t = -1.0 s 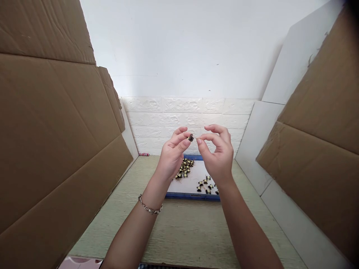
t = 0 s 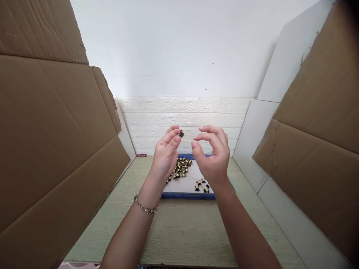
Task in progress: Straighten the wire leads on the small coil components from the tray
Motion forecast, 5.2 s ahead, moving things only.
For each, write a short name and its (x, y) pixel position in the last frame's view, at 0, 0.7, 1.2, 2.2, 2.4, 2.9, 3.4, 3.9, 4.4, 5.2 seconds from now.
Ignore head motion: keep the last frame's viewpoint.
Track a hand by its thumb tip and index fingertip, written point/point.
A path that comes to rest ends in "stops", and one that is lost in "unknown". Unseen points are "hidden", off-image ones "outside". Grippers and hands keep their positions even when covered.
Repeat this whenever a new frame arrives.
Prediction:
small black and yellow coil component: (181, 134) (182, 135) (187, 138) (188, 140) (188, 140) (190, 141) (185, 138) (189, 142) stops
left hand: (181, 136)/(181, 131) (181, 135)/(184, 134) (184, 136)/(188, 138) (188, 142)/(187, 135) (189, 143)/(188, 135) (192, 143)/(191, 137) (183, 137)/(186, 138) (185, 139)/(187, 143) stops
right hand: (193, 142)/(194, 142) (192, 141)/(191, 144) (193, 144)/(192, 148) (202, 137)/(197, 134) (200, 139)/(196, 138) (199, 139)/(196, 139) (206, 139)/(196, 135) (199, 143)/(194, 144) stops

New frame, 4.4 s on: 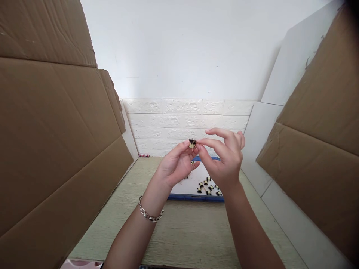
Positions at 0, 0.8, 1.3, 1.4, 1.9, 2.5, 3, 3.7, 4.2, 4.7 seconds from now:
left hand: (188, 140)/(191, 144) (189, 139)/(191, 144) (188, 138)/(191, 137) (187, 138)/(191, 137) (186, 138)/(189, 138) (186, 138)/(187, 140) (184, 137)/(188, 139) (187, 138)/(189, 140) (188, 138)/(191, 140) (194, 143)/(191, 134)
right hand: (201, 143)/(198, 145) (200, 145)/(198, 146) (200, 143)/(200, 144) (201, 144)/(201, 144) (198, 143)/(199, 146) (202, 141)/(202, 145) (199, 143)/(198, 147) (198, 142)/(197, 142) (199, 142)/(197, 145) (202, 143)/(198, 134)

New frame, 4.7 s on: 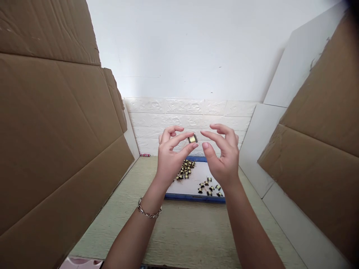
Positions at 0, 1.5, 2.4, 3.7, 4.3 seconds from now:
small black and yellow coil component: (192, 139) (201, 161) (189, 146) stops
left hand: (197, 143)/(195, 134) (200, 166)/(210, 161) (192, 148)/(192, 143) (195, 148)/(194, 140) (195, 147)/(193, 140)
right hand: (205, 143)/(201, 134) (198, 155)/(197, 162) (194, 142)/(193, 146) (198, 143)/(197, 147) (202, 143)/(201, 149)

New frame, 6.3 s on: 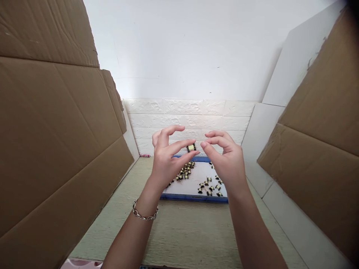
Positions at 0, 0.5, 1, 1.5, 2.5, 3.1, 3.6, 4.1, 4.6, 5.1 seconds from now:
right hand: (203, 142)/(203, 145) (208, 138)/(200, 143) (201, 143)/(199, 144) (201, 143)/(200, 147) (200, 142)/(198, 148) (199, 142)/(196, 146) (198, 142)/(196, 145) (202, 141)/(200, 148) (193, 143)/(195, 152) (193, 143)/(192, 150)

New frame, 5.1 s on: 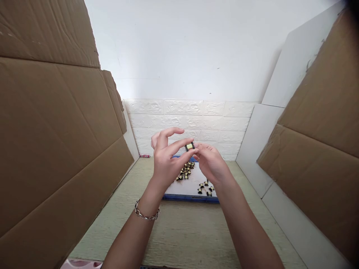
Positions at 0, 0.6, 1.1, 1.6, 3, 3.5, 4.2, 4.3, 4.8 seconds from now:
small black and yellow coil component: (190, 146) (194, 148) (192, 146) (193, 146) (182, 142) (184, 142) (198, 148) (199, 149) (188, 162)
left hand: (196, 149)/(193, 140) (199, 151)/(199, 143) (198, 149)/(196, 141) (198, 149)/(197, 142) (188, 146)/(186, 138) (190, 147)/(188, 138) (203, 152)/(203, 145) (204, 154)/(203, 147) (193, 165)/(189, 158)
right hand: (193, 144)/(192, 150) (202, 138)/(197, 139) (200, 139)/(199, 140) (197, 139)/(195, 145) unknown

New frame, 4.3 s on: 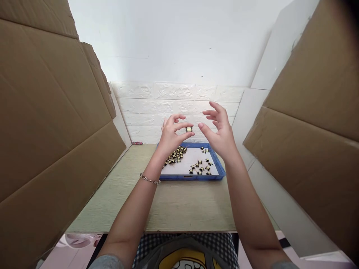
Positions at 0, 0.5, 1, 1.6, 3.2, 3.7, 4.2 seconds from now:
small black and yellow coil component: (189, 129) (179, 144) (182, 152) (183, 153) (185, 153) (179, 148) (167, 148)
left hand: (193, 134)/(193, 128) (183, 146)/(180, 140) (187, 153)/(184, 147) (189, 154)/(185, 149) (190, 155)/(187, 149) (186, 148)/(183, 142) (177, 147)/(170, 138)
right hand: (201, 126)/(210, 103) (196, 157)/(195, 153) (181, 173)/(177, 171) (180, 173)/(180, 177) unknown

